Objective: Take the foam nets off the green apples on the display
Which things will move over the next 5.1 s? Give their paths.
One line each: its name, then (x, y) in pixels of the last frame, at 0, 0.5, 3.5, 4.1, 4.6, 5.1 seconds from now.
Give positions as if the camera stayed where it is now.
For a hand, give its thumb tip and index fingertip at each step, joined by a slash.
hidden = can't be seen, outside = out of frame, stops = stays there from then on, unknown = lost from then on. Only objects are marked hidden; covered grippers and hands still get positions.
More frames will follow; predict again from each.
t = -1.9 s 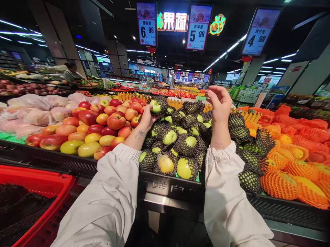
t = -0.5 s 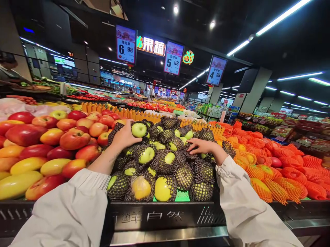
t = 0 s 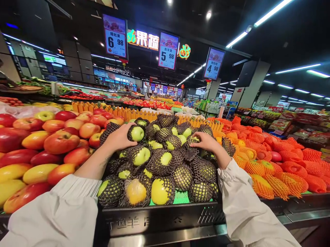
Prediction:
green apple in black foam net: (136, 134) (136, 135) (122, 124) (88, 133) (82, 140) (98, 141)
left hand: (137, 143)/(137, 126) (137, 142)/(137, 126) (119, 117)/(124, 119) (103, 129)/(75, 127) (111, 140)/(99, 133) (131, 114)/(132, 113)
right hand: (190, 145)/(190, 140) (191, 137)/(194, 136) (185, 154)/(183, 149) (185, 154)/(183, 149) (186, 158)/(183, 148) (194, 135)/(196, 136)

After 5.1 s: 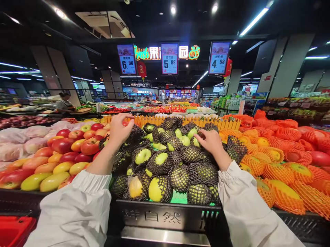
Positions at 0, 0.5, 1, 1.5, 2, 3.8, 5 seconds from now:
black foam net: hidden hidden (198, 127) (194, 132) (190, 135) (202, 125) hidden
green apple: hidden hidden hidden hidden hidden (177, 135) (183, 122)
left hand: (132, 120)/(134, 120) (190, 138)/(188, 137) (193, 138)/(194, 136) (186, 142)/(187, 140) (181, 134)/(179, 129) (183, 138)/(182, 136) (189, 130)/(183, 118)
right hand: (194, 135)/(198, 136) (200, 132)/(201, 126) (194, 133)/(202, 120) (192, 135)/(195, 133) (194, 135)/(195, 131) (203, 133)/(199, 136) unknown

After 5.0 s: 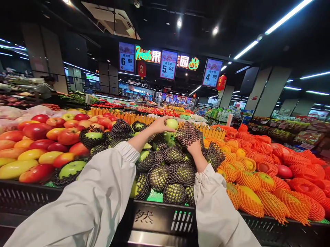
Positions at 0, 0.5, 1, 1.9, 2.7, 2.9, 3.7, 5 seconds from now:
black foam net: hidden hidden (181, 140) (175, 132) (174, 132) (175, 134) (174, 138) (173, 130)
green apple: (172, 124) (171, 135) (173, 137) (171, 132) (169, 131) (170, 133) (172, 138) (169, 129)
left hand: (176, 132)/(173, 121) (172, 143)/(175, 133) (172, 140)/(177, 133) unknown

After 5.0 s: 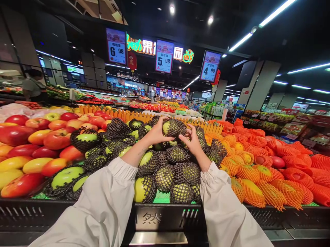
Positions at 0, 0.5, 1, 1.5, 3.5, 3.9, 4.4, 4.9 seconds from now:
black foam net: (175, 128) (168, 127) (175, 135) (175, 139) (181, 140) (181, 140) hidden hidden
green apple: (171, 128) (165, 127) (171, 135) (175, 140) (183, 141) (183, 141) hidden hidden
black foam net: hidden hidden hidden hidden hidden (155, 116) (180, 129) (182, 127)
left hand: (174, 139)/(170, 120) (167, 136)/(165, 119) (166, 143)/(177, 128) (172, 147)/(182, 129) unknown
right hand: (179, 136)/(186, 126) (173, 161)/(170, 154) (172, 146)/(178, 137) (171, 147)/(177, 133) (178, 140)/(187, 140) (177, 140)/(183, 129) (179, 137)/(182, 126) (191, 135)/(194, 137)

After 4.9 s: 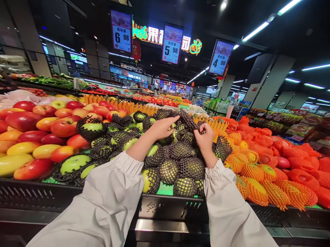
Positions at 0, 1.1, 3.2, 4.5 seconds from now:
black foam net: (188, 121) (190, 123) hidden (190, 129)
green apple: hidden hidden (180, 104) (180, 126)
left hand: (175, 129)/(179, 117) (177, 138)/(180, 137) (183, 107)/(178, 100) (185, 124)/(181, 123)
right hand: (197, 130)/(201, 133) (192, 128)/(194, 134) unknown

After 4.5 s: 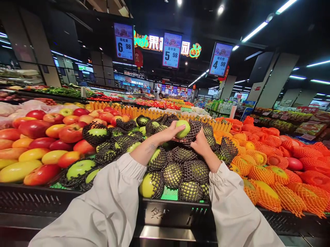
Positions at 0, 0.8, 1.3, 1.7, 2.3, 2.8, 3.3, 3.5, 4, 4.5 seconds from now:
black foam net: (192, 131) (190, 125) (192, 131) (191, 130) (188, 132) (188, 133) (191, 130) (189, 131) (191, 130) (184, 129)
left hand: (187, 126)/(184, 126) (187, 131)/(181, 121) (188, 145)/(183, 127) (186, 139)/(178, 121) (186, 127)/(179, 121) (185, 125)/(179, 121) (185, 123)/(182, 118) (184, 120)/(182, 118) (188, 132)/(183, 119) (181, 121)/(181, 124)
right hand: (184, 139)/(186, 123) (187, 133)/(187, 130) (195, 133)/(198, 138) (195, 128)/(198, 131) (185, 138)/(187, 129) (190, 135)/(192, 137) (186, 133)/(188, 131) (184, 137)/(183, 132) (184, 138)/(188, 132) (187, 136)/(190, 131)

